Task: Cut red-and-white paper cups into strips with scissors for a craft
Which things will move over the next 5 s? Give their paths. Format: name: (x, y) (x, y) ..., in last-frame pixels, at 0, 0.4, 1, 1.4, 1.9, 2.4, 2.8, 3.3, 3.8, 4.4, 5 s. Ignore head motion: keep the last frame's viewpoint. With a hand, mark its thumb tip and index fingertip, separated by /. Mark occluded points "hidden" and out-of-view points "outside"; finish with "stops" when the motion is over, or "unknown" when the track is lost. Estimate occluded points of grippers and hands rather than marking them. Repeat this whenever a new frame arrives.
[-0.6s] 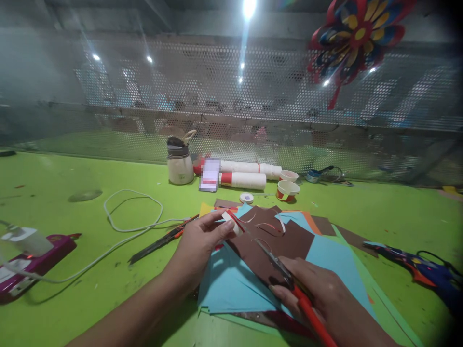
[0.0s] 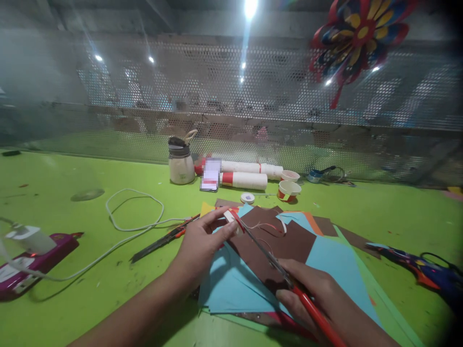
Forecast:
left hand: (239, 222)/(235, 208) (240, 223)/(236, 208) (236, 219)/(237, 207) (238, 219)/(237, 208) (231, 214)/(233, 208) (237, 218)/(238, 213) (236, 219)/(234, 213) (236, 221)/(233, 214) (240, 224)/(235, 216) (234, 217)/(234, 211) (239, 222)/(234, 214)
right hand: (275, 289)/(279, 296) (276, 288)/(279, 299) (276, 289)/(273, 279) (275, 291)/(274, 281) (273, 290)/(272, 282) (276, 292)/(272, 279) (276, 291)/(273, 281) (275, 290)/(270, 276) (276, 290)/(271, 283) (277, 287)/(270, 277) (276, 285)/(272, 279)

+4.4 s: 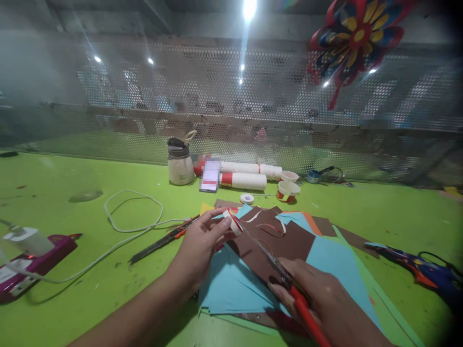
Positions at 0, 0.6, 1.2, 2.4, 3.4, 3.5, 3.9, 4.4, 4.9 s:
left hand: (234, 217)/(233, 211) (239, 222)/(233, 214) (230, 218)/(232, 211) (236, 223)/(234, 215) (236, 222)/(235, 215) (237, 222)/(236, 214) (235, 222)/(233, 212) (239, 226)/(236, 214) (238, 224)/(235, 213)
right hand: (276, 287)/(269, 277) (275, 285)/(271, 279) (281, 286)/(272, 281) (285, 290)/(276, 292) (285, 286)/(272, 278) (283, 287)/(274, 283) (288, 286)/(274, 283) (283, 290)/(270, 281) (284, 291)/(267, 270)

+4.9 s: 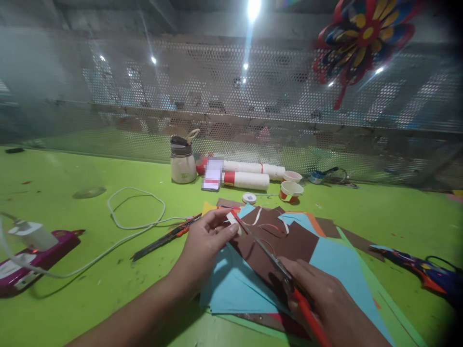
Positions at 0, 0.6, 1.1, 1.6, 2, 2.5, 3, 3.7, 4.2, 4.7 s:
right hand: (288, 292)/(270, 270) (289, 294)/(268, 266) (283, 296)/(266, 273) (284, 298)/(268, 276) (286, 293)/(268, 275) (291, 289)/(271, 270) (294, 292)/(273, 269) (292, 292)/(275, 279) (294, 293)/(271, 268) (291, 294)/(270, 273)

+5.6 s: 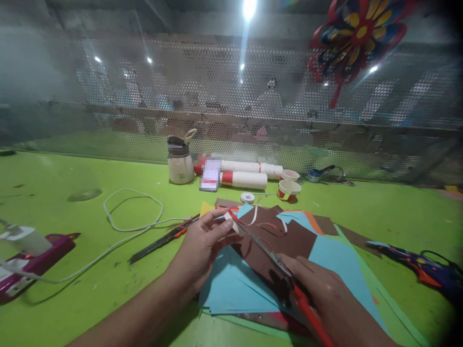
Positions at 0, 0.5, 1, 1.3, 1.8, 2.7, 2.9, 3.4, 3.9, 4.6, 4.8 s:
right hand: (292, 288)/(272, 271) (294, 293)/(271, 271) (290, 287)/(271, 273) (290, 293)/(271, 274) (291, 291)/(269, 270) (291, 289)/(274, 280) (289, 290)/(275, 282) (290, 288)/(272, 280) (289, 291)/(276, 288) (287, 289)/(273, 282) (288, 289)/(275, 283)

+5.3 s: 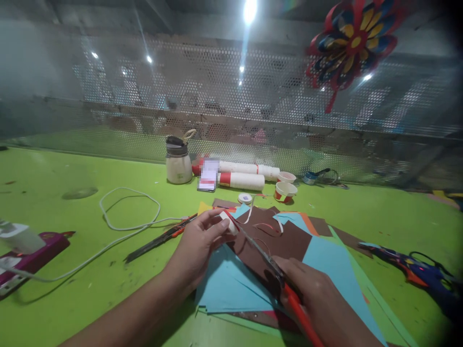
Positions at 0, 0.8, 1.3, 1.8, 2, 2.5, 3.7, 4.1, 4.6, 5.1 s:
left hand: (233, 220)/(231, 213) (236, 221)/(234, 215) (236, 221)/(233, 216) (229, 217)/(229, 212) (230, 217)/(231, 214) (234, 218)/(234, 215) (237, 222)/(234, 212) (240, 225)/(235, 214) (241, 227)/(235, 215) (239, 229)/(236, 218)
right hand: (285, 288)/(267, 275) (278, 288)/(266, 278) (280, 289)/(266, 283) (282, 288)/(269, 286) (282, 287)/(264, 272) (283, 286)/(265, 271) (285, 289)/(265, 271) (289, 291)/(265, 267) (286, 286)/(266, 265) (293, 290)/(267, 263)

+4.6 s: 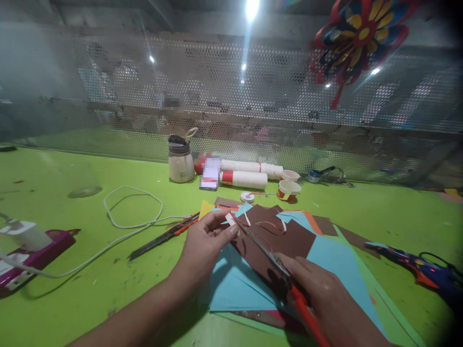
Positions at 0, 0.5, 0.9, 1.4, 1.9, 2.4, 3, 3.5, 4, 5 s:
red-and-white paper cup bottom: (232, 222) (234, 225) (237, 221) (237, 217) (225, 222) (230, 227) (230, 218) (231, 223) (225, 220) (231, 232)
large red-handled scissors: (289, 279) (290, 278) (291, 276) (298, 269) (297, 265) (288, 249) (301, 268) (297, 273) (294, 269) (286, 271)
left hand: (243, 226)/(238, 214) (242, 228)/(239, 216) (243, 226)/(236, 209) (235, 217)/(232, 203) (218, 210)/(235, 209) (228, 217)/(236, 210) (234, 223)/(231, 196) (228, 213)/(235, 203) (225, 211)/(234, 212) (229, 220)/(237, 219)
right hand: (290, 286)/(269, 264) (297, 290)/(270, 263) (294, 285)/(269, 270) (299, 283)/(276, 264) (295, 266)/(276, 243) (287, 255)/(281, 242) (295, 284)/(281, 270) (296, 292)/(279, 278) (297, 288)/(278, 272) (288, 281)/(279, 281)

